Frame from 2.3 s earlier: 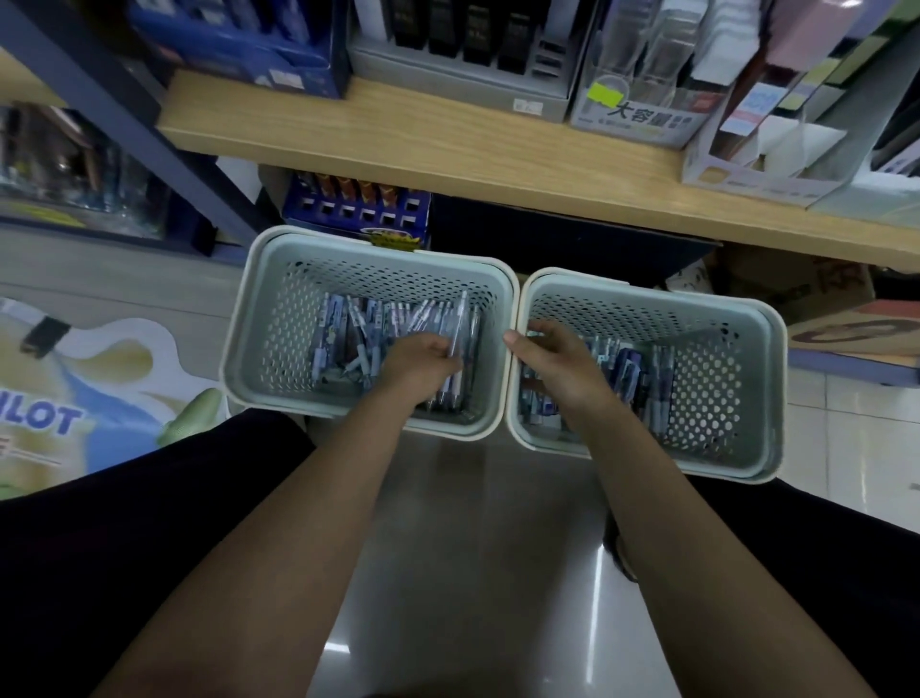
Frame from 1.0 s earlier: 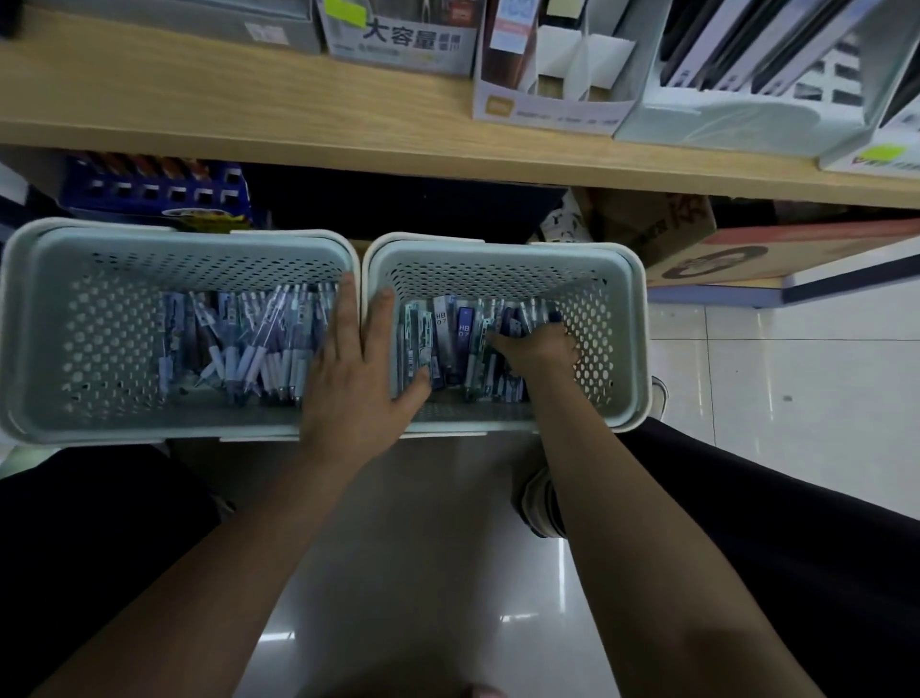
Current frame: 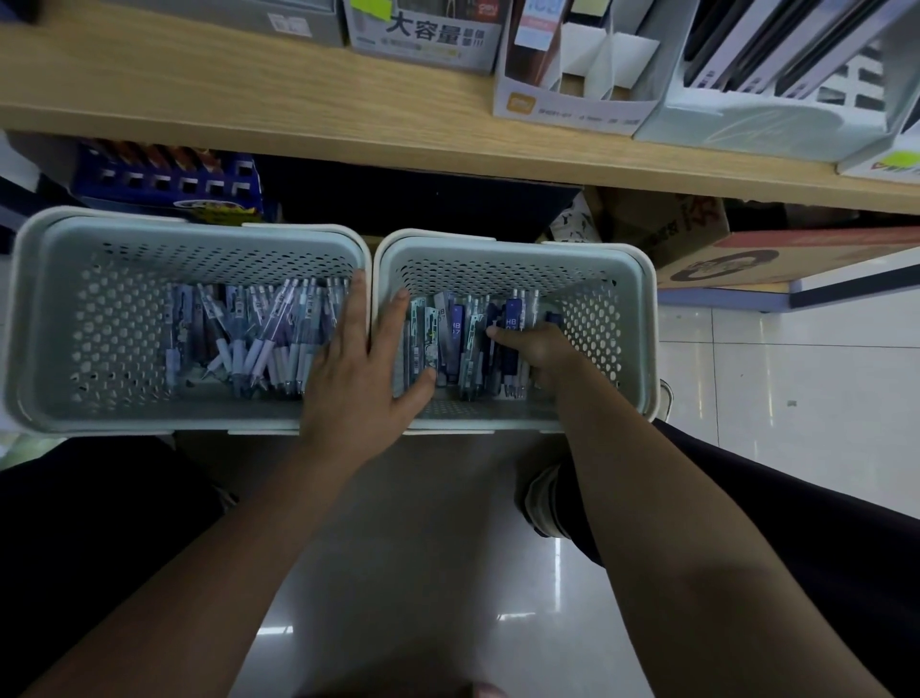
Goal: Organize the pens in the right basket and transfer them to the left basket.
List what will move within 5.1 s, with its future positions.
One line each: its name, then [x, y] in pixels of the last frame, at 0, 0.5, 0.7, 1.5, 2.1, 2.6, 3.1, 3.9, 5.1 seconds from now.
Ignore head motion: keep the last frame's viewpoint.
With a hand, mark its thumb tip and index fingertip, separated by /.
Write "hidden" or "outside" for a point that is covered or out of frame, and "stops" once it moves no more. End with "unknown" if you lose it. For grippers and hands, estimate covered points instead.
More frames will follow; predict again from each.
bunch of white and clear pens: [520, 345] [473, 345] [459, 338] [441, 356] [470, 349] [474, 329] [451, 341] [310, 309] hidden
dark blue pencil lead case: [512, 334] [475, 332] [461, 318] [418, 336] [415, 341] [444, 322] hidden hidden hidden
left hand: [431, 368]/[396, 288] [431, 365]/[394, 286] [444, 358]/[409, 300] [412, 362]/[412, 332] [420, 363]/[420, 314] [424, 350]/[374, 272] [408, 377]/[362, 287] [326, 309]/[328, 309] [407, 369]/[370, 290]
right hand: [485, 326]/[522, 333] [438, 333]/[439, 336] [423, 324]/[415, 325] [413, 348]/[404, 344] [443, 334]/[433, 334] [443, 314]/[457, 307] [419, 338]/[436, 348] [342, 267]/[321, 303] [477, 344]/[493, 352]

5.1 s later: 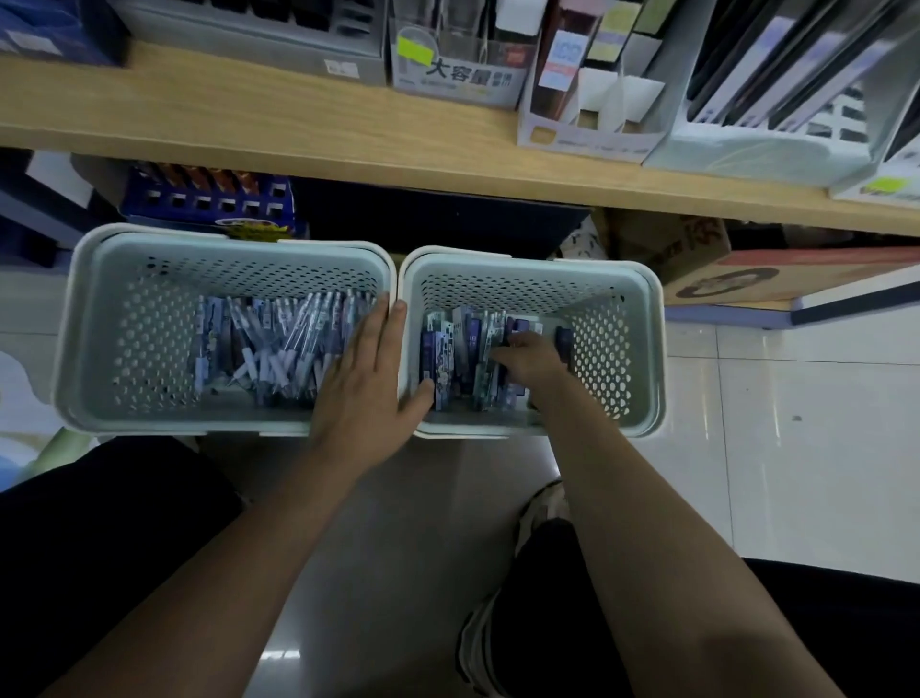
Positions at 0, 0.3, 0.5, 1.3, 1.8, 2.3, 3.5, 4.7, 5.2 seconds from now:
bunch of clear bluish pens: hidden hidden hidden [482, 361] [477, 361] [483, 352] [453, 347] [458, 349] [464, 350]
left hand: [428, 377]/[394, 302] [425, 372]/[398, 303] [426, 374]/[397, 302] [426, 371]/[398, 301] [426, 372]/[398, 300] [425, 370]/[397, 299] [454, 339]/[450, 320] [472, 344]/[439, 312] [462, 340]/[444, 308]
right hand: [491, 356]/[507, 363] [475, 355]/[492, 350] [472, 348]/[491, 351] [465, 355]/[483, 360] [448, 355]/[473, 362] [465, 344]/[471, 356] [446, 335]/[434, 339] [457, 332]/[454, 341] [452, 327]/[463, 346]

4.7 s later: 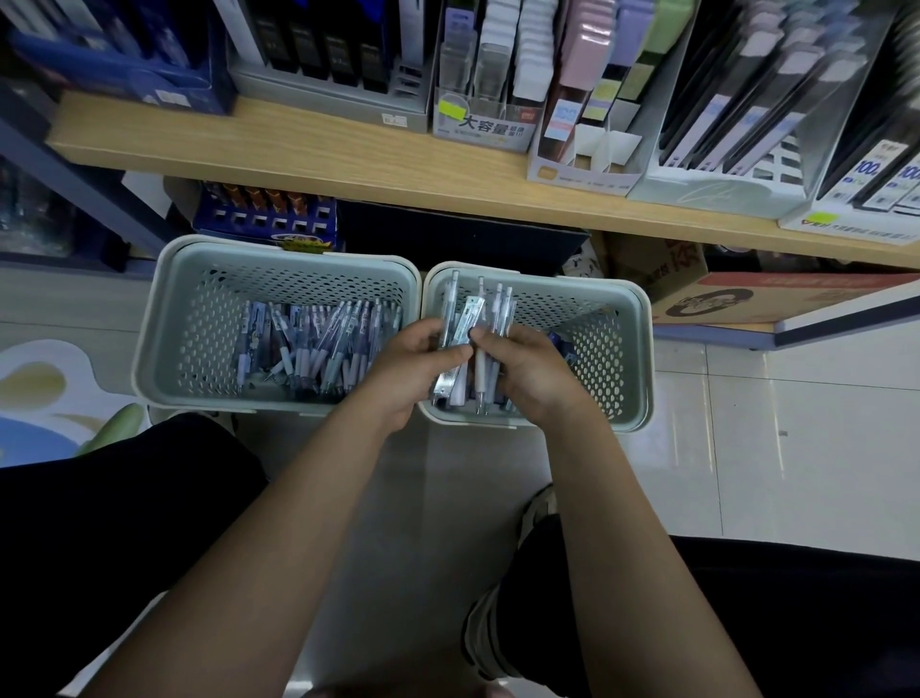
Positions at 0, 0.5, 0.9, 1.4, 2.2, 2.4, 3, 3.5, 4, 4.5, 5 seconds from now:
bunch of clear bluish pens: [473, 345] [478, 346] [398, 320] [399, 328] [355, 328] [338, 321] [366, 337] hidden hidden hidden hidden
left hand: [486, 338]/[458, 315] [477, 337]/[462, 312] [423, 318]/[407, 327] [429, 338]/[398, 346] [366, 326]/[364, 320] [356, 333]/[336, 310] [385, 322]/[366, 299] [460, 363]/[426, 299] [460, 367]/[429, 301] [455, 368]/[431, 301] [442, 369]/[420, 298]
right hand: [473, 331]/[470, 339] [469, 325]/[478, 343] [456, 321]/[472, 339] [451, 333]/[463, 353] [425, 295]/[415, 310] [390, 316]/[425, 317] [410, 312]/[431, 311] [546, 373]/[553, 377] [506, 370]/[532, 356] [448, 346]/[470, 353] [489, 354]/[517, 349]

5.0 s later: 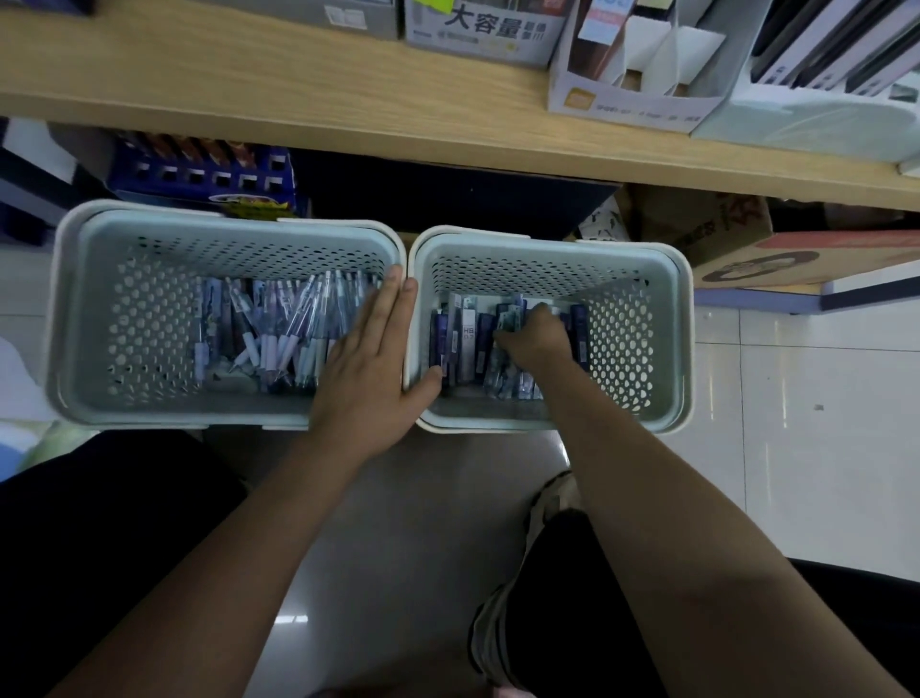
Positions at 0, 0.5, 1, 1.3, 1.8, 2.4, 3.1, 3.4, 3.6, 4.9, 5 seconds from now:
pale green perforated basket: [226, 319] [226, 319] [226, 319] [245, 346] [241, 353] [231, 337] [235, 344] [242, 342] stops
few white-grip pens: hidden hidden hidden hidden hidden hidden [251, 357] [301, 343] [268, 347] hidden hidden
left hand: [436, 364]/[405, 276] [437, 362]/[407, 275] [203, 349]/[62, 302] [141, 367]/[73, 336] [111, 377]/[67, 336] [89, 379]/[71, 338] [97, 378]/[68, 339] [100, 376]/[75, 338] [103, 377]/[74, 337] [64, 384]/[81, 344] [67, 382]/[78, 344]
right hand: [492, 332]/[524, 324] [477, 303]/[501, 315] [262, 345]/[299, 320] [248, 349]/[287, 327] [198, 364]/[242, 318] [228, 352]/[250, 328] [214, 333]/[247, 321] [256, 312]/[295, 297] [233, 320]/[272, 307] [186, 363]/[256, 351] [179, 366]/[250, 349]

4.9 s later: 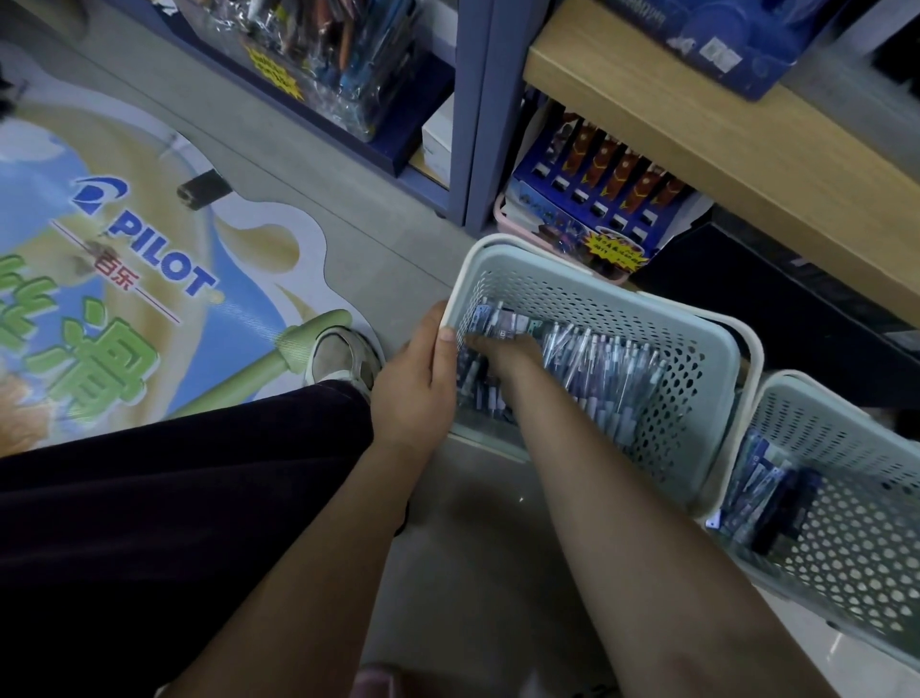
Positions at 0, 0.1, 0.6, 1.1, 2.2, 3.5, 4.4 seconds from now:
bunch of pens and light blue lead cases: [484, 360] [485, 359] [498, 354] [555, 354] [634, 405] [597, 392] [730, 442]
black and brown pencil lead cases: hidden hidden hidden hidden hidden [664, 427] [839, 466]
left hand: [443, 328]/[451, 296] [444, 328]/[450, 295] [444, 329]/[450, 296] [472, 329]/[447, 284] [706, 389]/[657, 366] [674, 392]/[581, 344] [845, 459]/[755, 421]
right hand: [461, 333]/[499, 346] [458, 334]/[496, 343] [473, 333]/[501, 332] [529, 328]/[547, 333] [664, 372]/[642, 375] [678, 365]/[652, 376] [827, 422]/[807, 433]

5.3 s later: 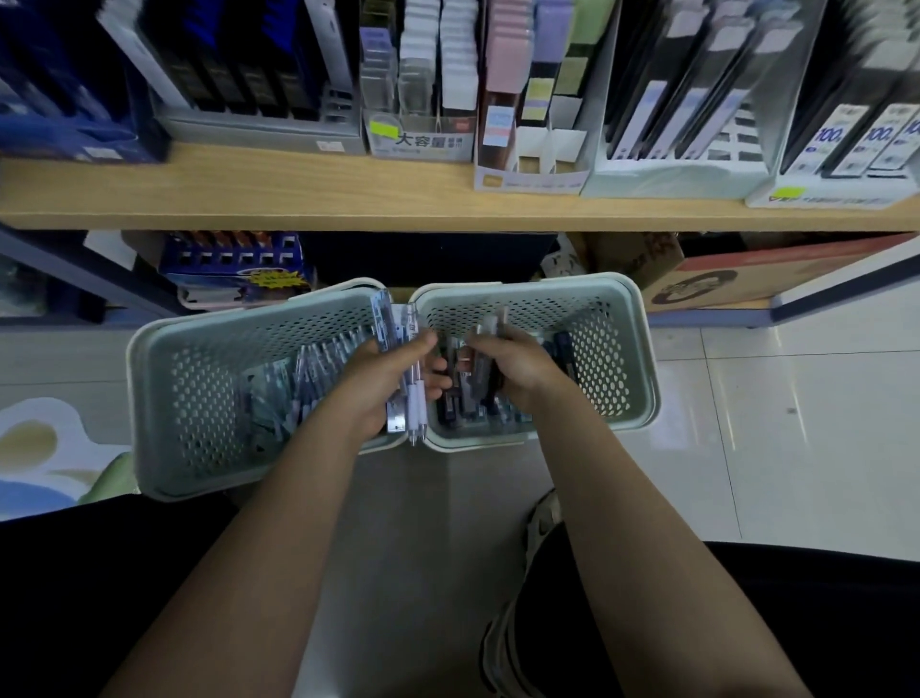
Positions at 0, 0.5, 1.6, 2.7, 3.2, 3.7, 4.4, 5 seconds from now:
bunch of pens and light blue lead cases: [400, 364] [369, 367] [355, 367] [309, 362] [414, 326] [453, 312] [473, 336] hidden
left hand: [435, 342]/[432, 343] [398, 355]/[406, 343] [365, 340]/[361, 338] [332, 365]/[342, 364] [430, 353]/[439, 353] [436, 334]/[449, 340] [441, 377]/[397, 321] [441, 416]/[402, 335]
right hand: [465, 342]/[462, 345] [422, 333]/[431, 348] [365, 332]/[371, 344] [311, 323]/[321, 350] [403, 315]/[387, 335] [455, 302]/[434, 319] [460, 320]/[456, 327] [394, 327]/[399, 345]

